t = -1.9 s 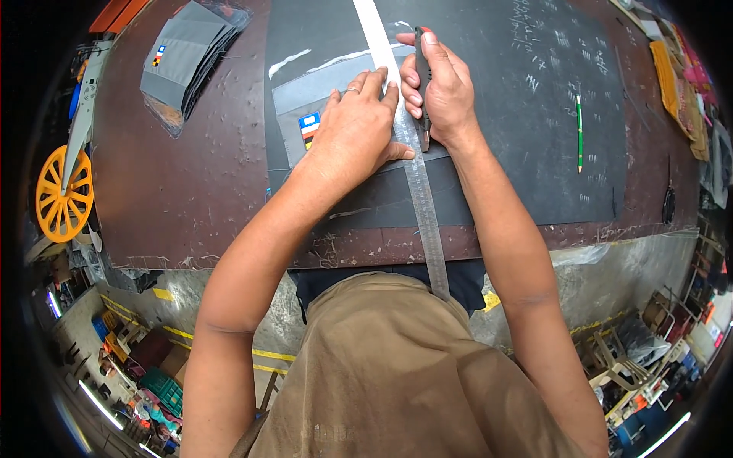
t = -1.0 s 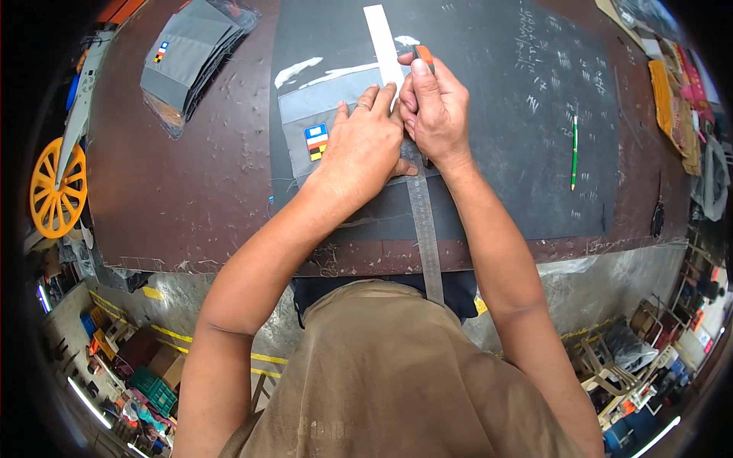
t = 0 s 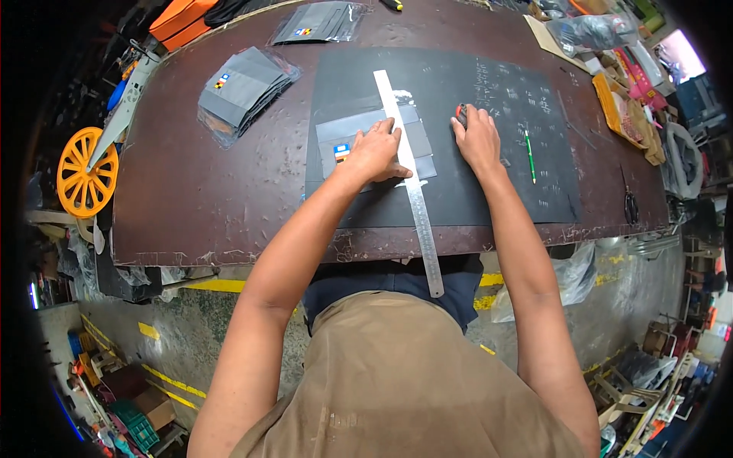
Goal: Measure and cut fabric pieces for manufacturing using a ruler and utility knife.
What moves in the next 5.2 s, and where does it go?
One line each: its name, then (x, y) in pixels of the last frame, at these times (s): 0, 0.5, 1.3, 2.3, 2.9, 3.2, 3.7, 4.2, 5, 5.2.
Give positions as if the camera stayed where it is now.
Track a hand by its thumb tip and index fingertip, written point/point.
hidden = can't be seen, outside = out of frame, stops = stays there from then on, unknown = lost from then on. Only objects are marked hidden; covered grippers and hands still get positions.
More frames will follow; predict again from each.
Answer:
steel ruler: (410, 172) (408, 176) (466, 131) stops
utility knife with red end: (470, 126) (494, 145) stops
gray fabric panel with colorful patch and clear plastic backing: (369, 151) (373, 143) (379, 155) (388, 156) (406, 162) (405, 160) (395, 157) (388, 150) (376, 160) (376, 162)
narrow gray fabric strip: hidden hidden hidden hidden hidden (415, 212) (422, 239) (432, 255) (540, 199) (544, 188)
left hand: (406, 178)/(396, 130) (373, 181)/(362, 151) (336, 196)/(312, 171) (366, 207)/(375, 197) (407, 217)/(402, 209) (398, 194)/(396, 190) (395, 179)/(391, 163) (430, 161)/(435, 139) (392, 220)/(403, 203) (401, 226)/(401, 205)
right hand: (452, 119)/(466, 108) (436, 256)/(459, 253) (500, 213)/(506, 199) (417, 217)/(405, 210) (425, 211)/(416, 203) (432, 206)/(423, 205) (423, 230)/(417, 240) (430, 264)/(429, 274) (543, 189)/(539, 184) (538, 191)/(536, 185)

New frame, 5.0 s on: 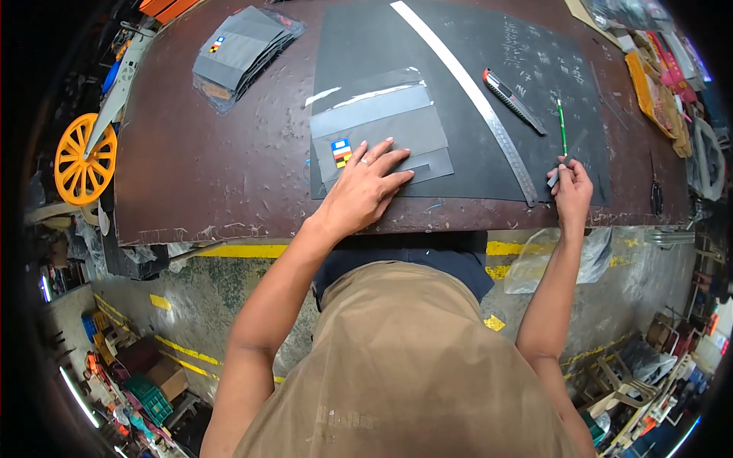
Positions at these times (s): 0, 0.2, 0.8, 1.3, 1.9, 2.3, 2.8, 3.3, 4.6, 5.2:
gray fabric panel with colorful patch and clear plastic backing: (380, 134) (379, 136) (381, 141) (384, 142) (409, 129) (433, 119) (346, 115) (465, 158) (414, 142) (406, 134)
narrow gray fabric strip: (557, 174) (561, 162) (561, 160) (561, 161) (576, 160) (581, 157) (602, 73) hidden hidden hidden
left hand: (396, 193)/(409, 173) (407, 198)/(407, 175) (410, 208)/(406, 183) (422, 191)/(424, 177) (453, 191)/(450, 163) (472, 181)/(473, 164) (310, 101)/(338, 103) (421, 125)/(447, 131) (421, 114)/(418, 112) (401, 98)/(397, 100)
right hand: (560, 163)/(555, 158) (555, 165)/(552, 159) (559, 163)/(555, 157) (558, 165)/(554, 160) (574, 159)/(570, 155) (583, 145)/(578, 142) (600, 76)/(607, 75) (478, 157)/(484, 144) (427, 133)/(437, 129) (449, 146)/(455, 152)

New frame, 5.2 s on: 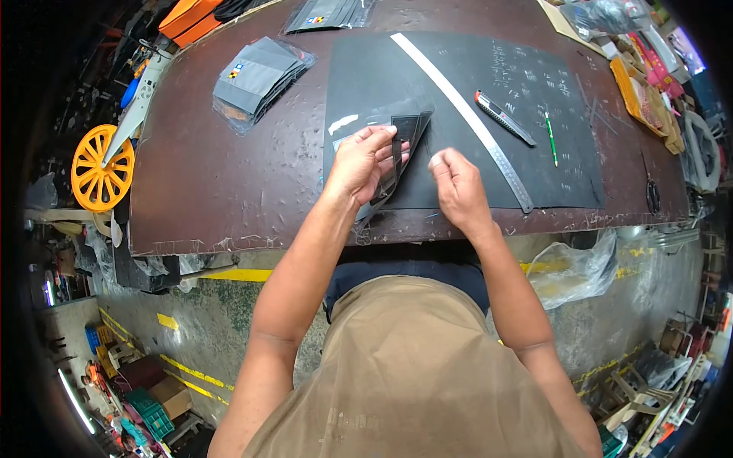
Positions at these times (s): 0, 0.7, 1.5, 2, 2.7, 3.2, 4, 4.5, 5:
gray fabric panel with colorful patch and clear plastic backing: (397, 155) (398, 162) (396, 159) (387, 156) (329, 47) (348, 188) (376, 142) (390, 156) (391, 171)
left hand: (393, 127)/(391, 129) (397, 133)/(397, 134) (394, 129)/(392, 131) (383, 122)/(381, 122) (250, 43)/(272, 34) (292, 198)/(292, 196) (322, 168)/(324, 164) (372, 209)/(368, 208) (378, 216)/(377, 205)
right hand: (430, 162)/(435, 167) (409, 153)/(418, 145) (428, 165)/(437, 177) (437, 179)/(445, 183) (508, 151)/(514, 150) (481, 201)/(485, 200) (602, 143)/(605, 143) (644, 184)/(648, 179) (650, 204)/(654, 201)

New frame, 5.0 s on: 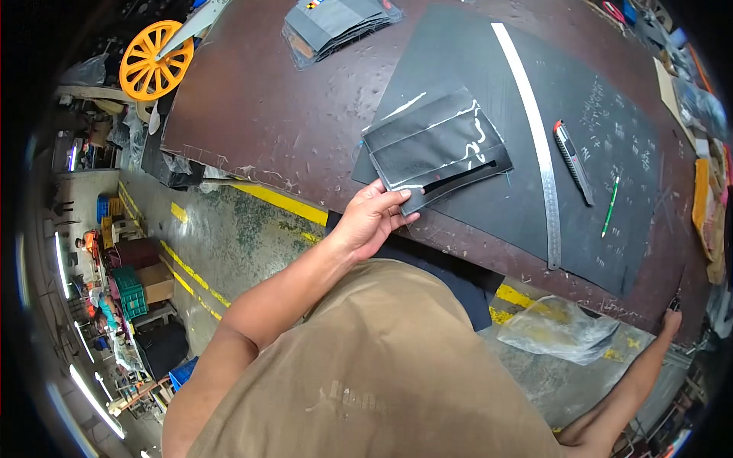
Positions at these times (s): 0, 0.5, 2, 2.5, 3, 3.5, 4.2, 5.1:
black-handled scissors: (677, 295) (654, 310) (415, 226) (420, 226) (428, 228) (450, 236) (663, 239) (645, 217)
gray fabric panel with colorful patch and clear plastic backing: (435, 147) (427, 143) (420, 138) (419, 137) (420, 138) (422, 134) (402, 4) (438, 100)
left hand: (401, 191)/(405, 178) (395, 185)/(403, 171) (389, 172)/(396, 162) (390, 173)/(396, 163) (389, 176)/(395, 165) (386, 172)/(396, 165) outside (389, 154)/(393, 133)
right hand: (674, 306)/(679, 305) (659, 304)/(656, 304) (429, 252)/(476, 248) (431, 252)/(478, 250) (435, 253)/(479, 254) (447, 260)/(488, 255) (658, 237)/(659, 256) (636, 219)/(646, 219)

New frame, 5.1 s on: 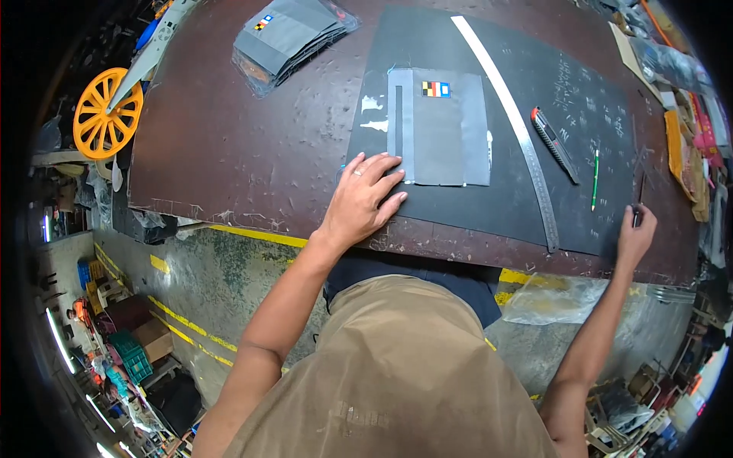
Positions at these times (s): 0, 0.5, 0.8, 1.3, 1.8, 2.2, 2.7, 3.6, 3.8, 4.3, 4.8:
steel ruler: (519, 126) (519, 126) (519, 126) (519, 126) (519, 126) (519, 126) (528, 129) (526, 122) (497, 134) (476, 143) (471, 132)
left hand: (402, 196)/(403, 174) (388, 417)/(388, 419) outside outside outside (487, 215)/(494, 201) (465, 180)/(465, 152) (481, 173)/(471, 145) (475, 143)/(469, 119) (482, 127)/(477, 101) (492, 125)/(487, 90)
right hand: (631, 210)/(640, 208) (516, 240)/(523, 232) (517, 234)/(523, 229) (520, 235)/(525, 232) (520, 233)/(525, 229) (532, 231)/(538, 226) (557, 230)/(571, 225) (557, 233)/(569, 212) (512, 253)/(527, 232) (491, 261)/(510, 236) (512, 241)/(527, 217)

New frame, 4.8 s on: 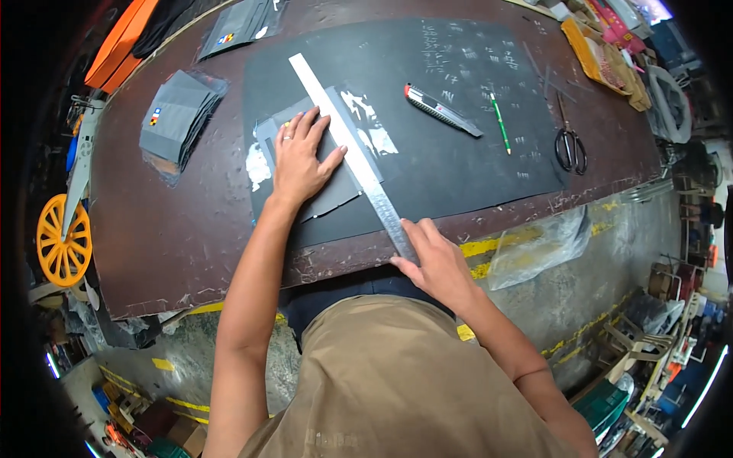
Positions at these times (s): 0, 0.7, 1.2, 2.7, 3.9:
steel ruler: (353, 152) (359, 159) (358, 152) (357, 167) (357, 168)
green pencil: (500, 124) (491, 109) (385, 85) (430, 200) (423, 178)
left hand: (343, 149)/(326, 117) (335, 160)/(321, 127) (333, 151)/(320, 117) (328, 167)/(315, 134) (334, 157)/(322, 130)
right hand: (400, 254)/(408, 224) (461, 109)/(464, 119) (349, 84)/(350, 87) (381, 186)/(378, 173) (382, 180)/(377, 172)

